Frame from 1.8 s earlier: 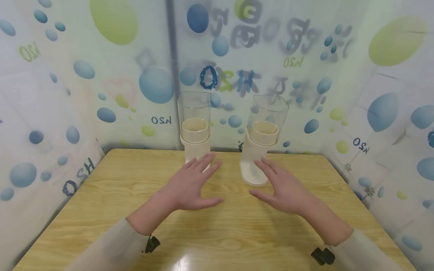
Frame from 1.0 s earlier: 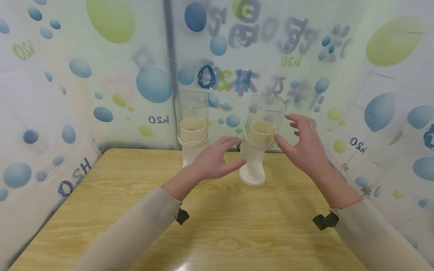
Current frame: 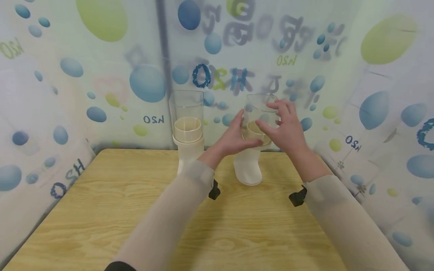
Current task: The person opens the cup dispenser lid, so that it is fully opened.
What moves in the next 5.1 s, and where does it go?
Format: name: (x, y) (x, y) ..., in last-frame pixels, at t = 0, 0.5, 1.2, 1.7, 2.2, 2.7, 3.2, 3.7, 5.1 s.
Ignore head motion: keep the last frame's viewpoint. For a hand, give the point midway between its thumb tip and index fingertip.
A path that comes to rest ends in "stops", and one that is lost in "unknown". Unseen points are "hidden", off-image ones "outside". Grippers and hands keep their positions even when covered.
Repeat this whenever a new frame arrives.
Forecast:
left hand: (249, 124) (252, 131) (253, 134) (254, 135) (253, 135) (252, 136) stops

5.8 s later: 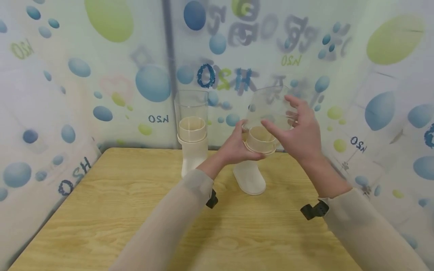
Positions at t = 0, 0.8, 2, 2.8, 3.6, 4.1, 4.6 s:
clear plastic dispenser lid: (271, 114) (312, 112) (313, 158) (309, 157) stops
right hand: (271, 109) (312, 104) (314, 149) (308, 149) (309, 147) (308, 145) (274, 158)

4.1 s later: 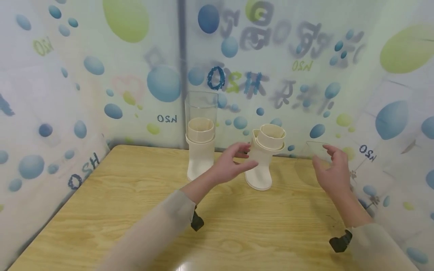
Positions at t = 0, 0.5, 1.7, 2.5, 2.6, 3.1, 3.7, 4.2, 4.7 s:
left hand: (250, 153) (228, 168) (181, 139) (192, 124) (193, 124) (195, 129) (198, 135) stops
right hand: (317, 151) (282, 162) (221, 128) (198, 113) (198, 114) (201, 115) (208, 116) (207, 115) (207, 111)

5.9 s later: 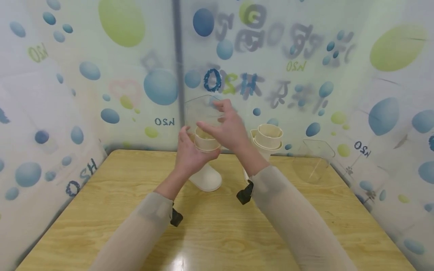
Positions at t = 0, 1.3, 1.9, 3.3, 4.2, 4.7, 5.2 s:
clear plastic dispenser lid: (205, 121) (208, 122) (210, 120) (255, 132) (303, 180) (327, 186) (331, 187)
right hand: (203, 112) (205, 115) (210, 113) (258, 128) (306, 175) (330, 177) (336, 176)

